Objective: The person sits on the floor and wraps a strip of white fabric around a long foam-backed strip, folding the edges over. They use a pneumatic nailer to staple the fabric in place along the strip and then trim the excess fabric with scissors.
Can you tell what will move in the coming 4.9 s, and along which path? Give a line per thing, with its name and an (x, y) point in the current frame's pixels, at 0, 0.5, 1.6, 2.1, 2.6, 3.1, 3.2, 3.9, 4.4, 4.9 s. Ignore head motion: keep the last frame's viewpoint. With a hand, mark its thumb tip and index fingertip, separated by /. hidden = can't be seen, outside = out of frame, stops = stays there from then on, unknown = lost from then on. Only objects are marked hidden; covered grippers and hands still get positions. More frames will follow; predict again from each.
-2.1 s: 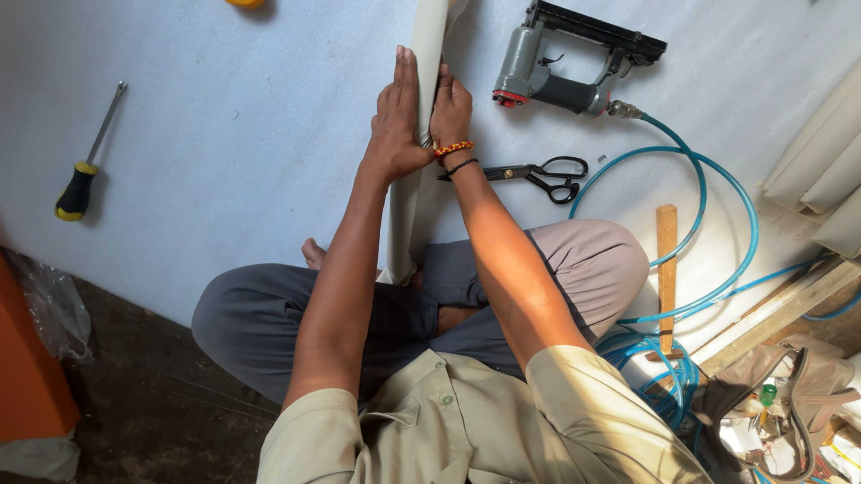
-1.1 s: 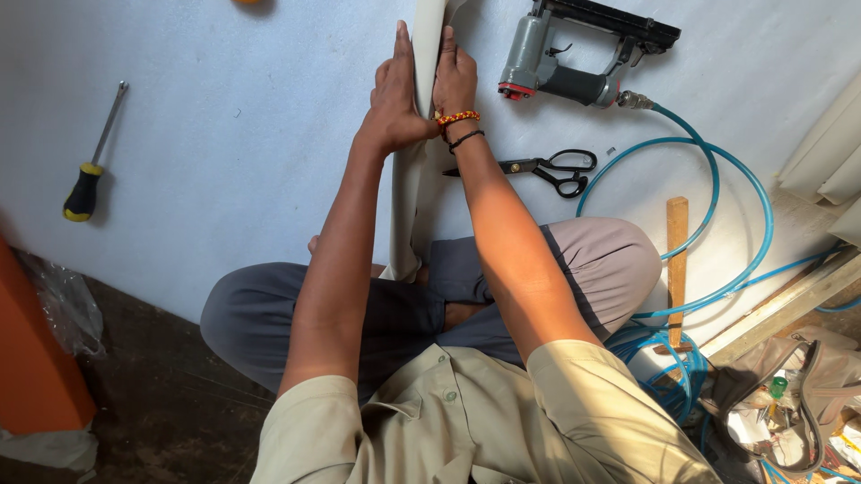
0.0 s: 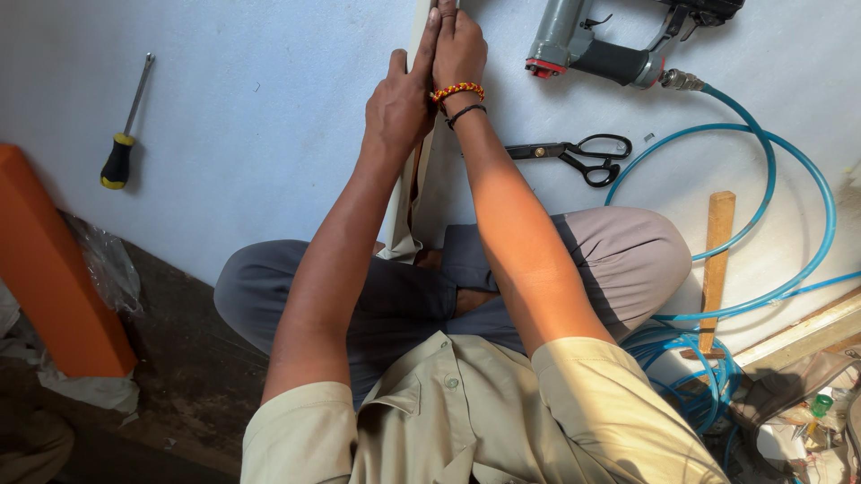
long strip wrapped in white fabric: (420, 30) (429, 36) (423, 29) outside (433, 10) (446, 15) (449, 13) (451, 40) (448, 38) (439, 50)
gray and red pneumatic nailer: (612, 32) (609, 32) (475, 22) outside (574, 25) stops
left hand: (426, 90)/(431, 15) (431, 88)/(435, 13) (438, 85)/(443, 14) (439, 78)/outside (436, 125)/(398, 55) (450, 134)/(421, 62) (460, 137)/(406, 54) (454, 151)/(434, 57) (470, 90)/(429, 25) (459, 106)/(449, 54)
right hand: outside/(438, 26) (549, 39)/(586, 12) (509, 41)/(510, 15) (589, 14)/outside (427, 57)/(436, 56) (459, 15)/(435, 48) (460, 14)/(432, 45) (466, 23)/(437, 44) (467, 32)/(441, 51) (449, 38)/(435, 53)

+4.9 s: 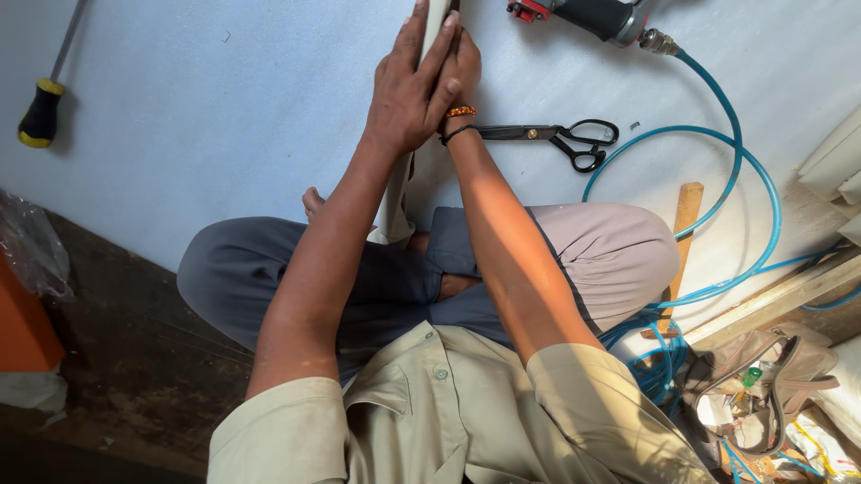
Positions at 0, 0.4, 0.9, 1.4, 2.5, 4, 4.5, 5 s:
long strip wrapped in white fabric: (437, 13) (425, 6) outside outside outside (439, 38) (441, 49) (425, 34)
gray and red pneumatic nailer: (592, 11) (592, 11) (566, 8) (504, 10) outside (581, 28) stops
left hand: (456, 78)/(449, 19) (437, 67)/(429, 13) (427, 99)/(413, 8) (430, 93)/(428, 6) (430, 92)/(432, 2) (438, 158)/(415, 60) (432, 151)/(427, 44) (414, 128)/(429, 54)
right hand: (450, 2)/(430, 18) outside/(418, 19) (548, 30)/(590, 7) (528, 39)/outside (540, 23)/outside (458, 46)/(430, 58) (455, 49)/(428, 63) (434, 39)/(422, 56)

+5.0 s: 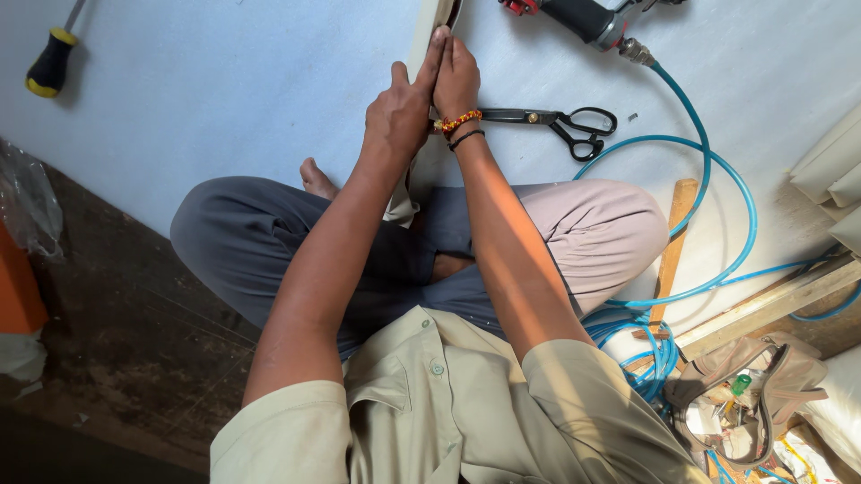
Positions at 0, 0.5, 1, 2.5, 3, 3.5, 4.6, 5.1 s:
long strip wrapped in white fabric: (435, 13) (432, 19) (426, 15) outside (454, 12) (452, 17) (445, 27) (434, 10)
gray and red pneumatic nailer: (587, 12) (558, 7) (490, 26) (592, 5) stops
left hand: (418, 110)/(437, 32) (425, 122)/(421, 27) (429, 121)/(424, 25) (449, 124)/(418, 46) (443, 129)/(427, 31) (447, 125)/(426, 11) (435, 121)/(453, 22) (427, 113)/(427, 28)
right hand: (443, 17)/(430, 36) (551, 20)/outside (529, 57)/(524, 14) outside/(446, 22) (475, 8)/(442, 24) (471, 14)/(441, 34) (458, 24)/(441, 32) (442, 6)/(429, 32)

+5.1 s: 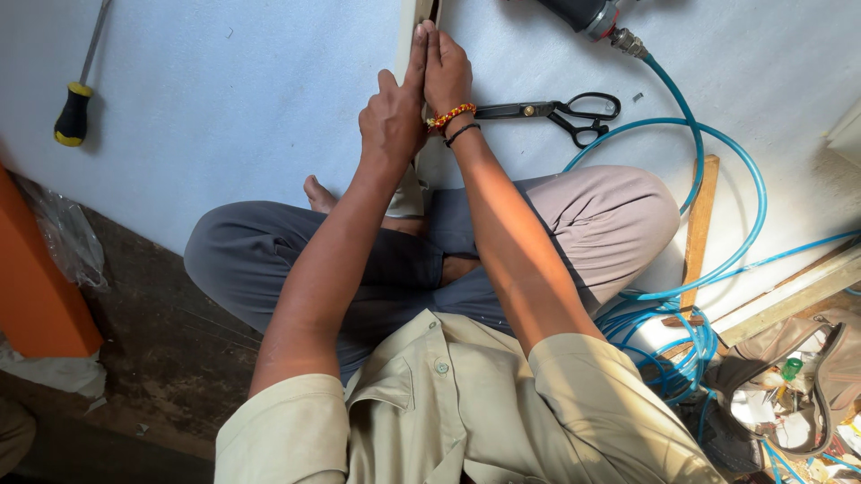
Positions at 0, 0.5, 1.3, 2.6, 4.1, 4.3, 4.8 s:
long strip wrapped in white fabric: (417, 13) (420, 8) outside outside (441, 19) (441, 15) (441, 25)
gray and red pneumatic nailer: (584, 11) outside (432, 29) outside stops
left hand: (424, 116)/(412, 33) (427, 124)/(405, 24) (436, 121)/(412, 28) (448, 104)/(408, 7) (444, 158)/(405, 76) (449, 146)/(406, 55) (446, 146)/(425, 45)
right hand: (424, 9)/(416, 36) outside (484, 58)/(470, 25) (427, 28)/(425, 32) (452, 30)/(429, 54) (454, 29)/(430, 53) (451, 32)/(428, 47)

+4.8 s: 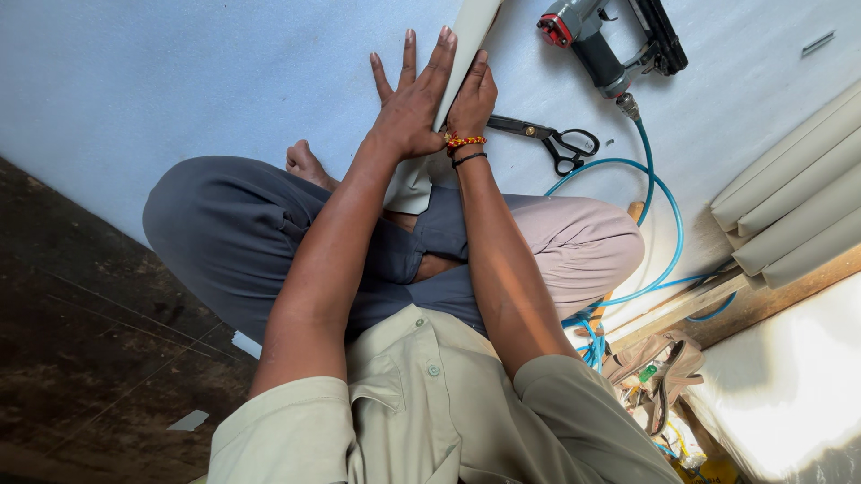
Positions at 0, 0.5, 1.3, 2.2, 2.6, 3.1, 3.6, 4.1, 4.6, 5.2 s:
long strip wrapped in white fabric: (472, 24) (461, 17) outside outside outside outside outside (453, 3) (472, 26) (457, 55)
gray and red pneumatic nailer: (609, 35) (609, 35) (609, 17) (473, 65) (471, 63) (452, 97) (475, 78) (587, 52) (604, 115) (604, 115)
left hand: (439, 143)/(449, 38) (429, 123)/(449, 47) (435, 128)/(440, 32) (445, 126)/(447, 41) (443, 122)/(454, 38) (447, 118)/(446, 52) (446, 115)/(458, 36) (432, 134)/(387, 74) (440, 147)/(431, 98) (428, 155)/(412, 73)
right hand: (489, 36)/(452, 40) (463, 25)/(444, 29) (572, 57)/(616, 33) (511, 100)/(510, 60) (515, 92)/(512, 51) (503, 119)/(501, 79) (521, 96)/(521, 54) (584, 73)/(606, 34) (472, 71)/(459, 79) (472, 58)/(444, 66)

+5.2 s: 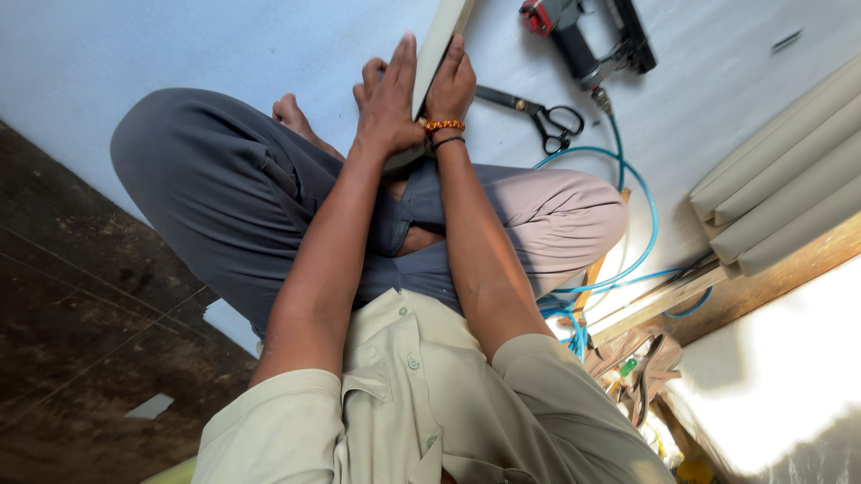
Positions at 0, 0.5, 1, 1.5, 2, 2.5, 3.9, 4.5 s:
long strip wrapped in white fabric: (448, 21) (432, 74) (425, 31) outside outside outside (490, 125) (482, 125)
gray and red pneumatic nailer: (589, 32) (589, 32) (589, 32) (584, 15) (489, 49) (441, 86) (618, 102) (618, 102)
left hand: (416, 128)/(403, 40) (413, 127)/(431, 59) (410, 115)/(420, 46) (420, 123)/(422, 37) (425, 120)/(431, 39) (426, 118)/(423, 57) (471, 294)/(468, 253) (428, 314)/(421, 309)
right hand: (463, 21)/(435, 34) (457, 45)/(441, 61) (438, 20)/(425, 51) (547, 54)/(588, 22) (518, 83)/(525, 43) (476, 110)/(476, 84) (487, 121)/(447, 97) (477, 171)/(435, 128)

